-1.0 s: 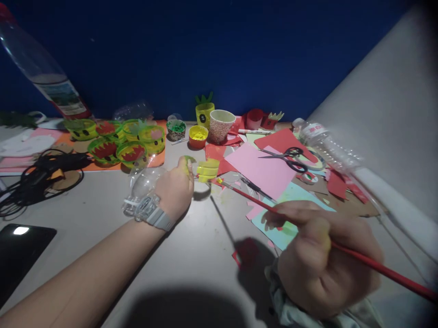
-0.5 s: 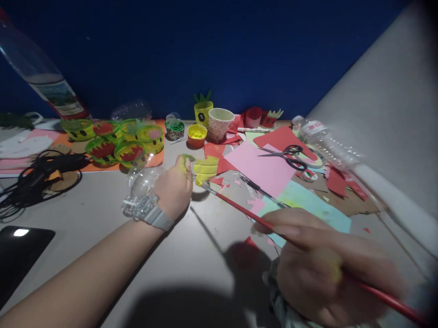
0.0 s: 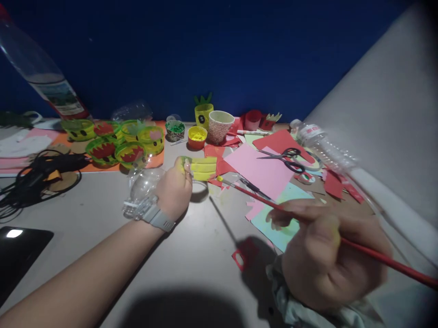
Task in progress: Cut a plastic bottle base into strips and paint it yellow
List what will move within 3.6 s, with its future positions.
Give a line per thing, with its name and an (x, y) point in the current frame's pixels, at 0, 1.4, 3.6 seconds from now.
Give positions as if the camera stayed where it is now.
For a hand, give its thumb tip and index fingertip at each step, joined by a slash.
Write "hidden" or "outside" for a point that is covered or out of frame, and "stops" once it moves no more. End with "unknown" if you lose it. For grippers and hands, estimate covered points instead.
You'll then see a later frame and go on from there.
red paintbrush: (325, 233) (321, 228) (312, 204)
left hand: (187, 165)/(190, 168) (190, 167)/(196, 170) (196, 174)/(207, 170)
right hand: (323, 224)/(305, 222) (315, 206)/(298, 207) (318, 212)/(315, 206)

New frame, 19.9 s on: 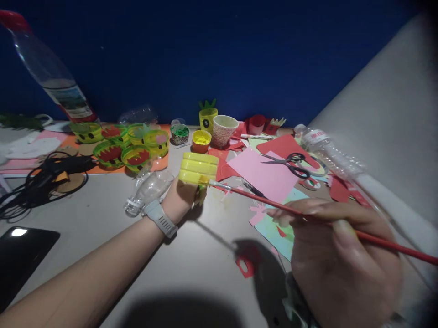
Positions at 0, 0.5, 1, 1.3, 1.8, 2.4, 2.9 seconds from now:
yellow-painted plastic bottle piece: hidden (201, 169) (186, 159) (179, 154) (172, 151) (172, 147) (181, 151)
red paintbrush: (320, 221) (330, 228) (338, 226) (314, 199) (245, 100) (307, 55) (342, 66)
right hand: (327, 217)/(321, 215) (338, 223)/(329, 220) (330, 216)/(324, 211) (331, 194)/(315, 192) (220, 108)/(219, 122) (245, 76)/(243, 95) (291, 83)/(280, 99)

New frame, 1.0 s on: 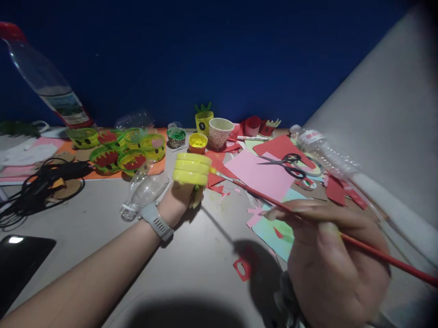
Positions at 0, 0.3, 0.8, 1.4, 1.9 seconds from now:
yellow-painted plastic bottle piece: (180, 163) (173, 158) (166, 155) (166, 151) (174, 155)
red paintbrush: (323, 227) (300, 201) (236, 104) (291, 61) (317, 75)
right hand: (316, 217)/(309, 212) (315, 196)/(301, 194) (212, 112)/(212, 125) (234, 82)/(233, 99) (271, 91)/(263, 106)

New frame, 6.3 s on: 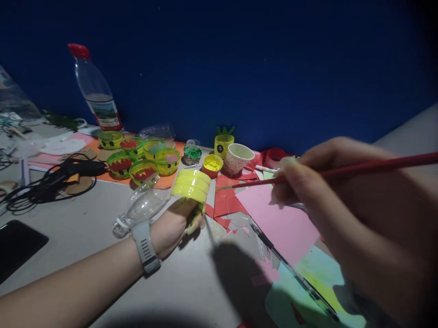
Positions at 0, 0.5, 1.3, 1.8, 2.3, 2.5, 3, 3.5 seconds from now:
yellow-painted plastic bottle piece: (191, 186) (193, 183) (188, 177) (187, 176) (187, 173) stops
red paintbrush: (328, 174) (337, 178) (357, 186) hidden (361, 190) (346, 184) (381, 190) hidden
left hand: (210, 206)/(199, 220) (207, 196)/(200, 218) (212, 199)/(199, 213) (204, 192)/(195, 210) (202, 189)/(200, 206) (203, 192)/(196, 206) (202, 187)/(200, 203) (204, 189)/(199, 204)

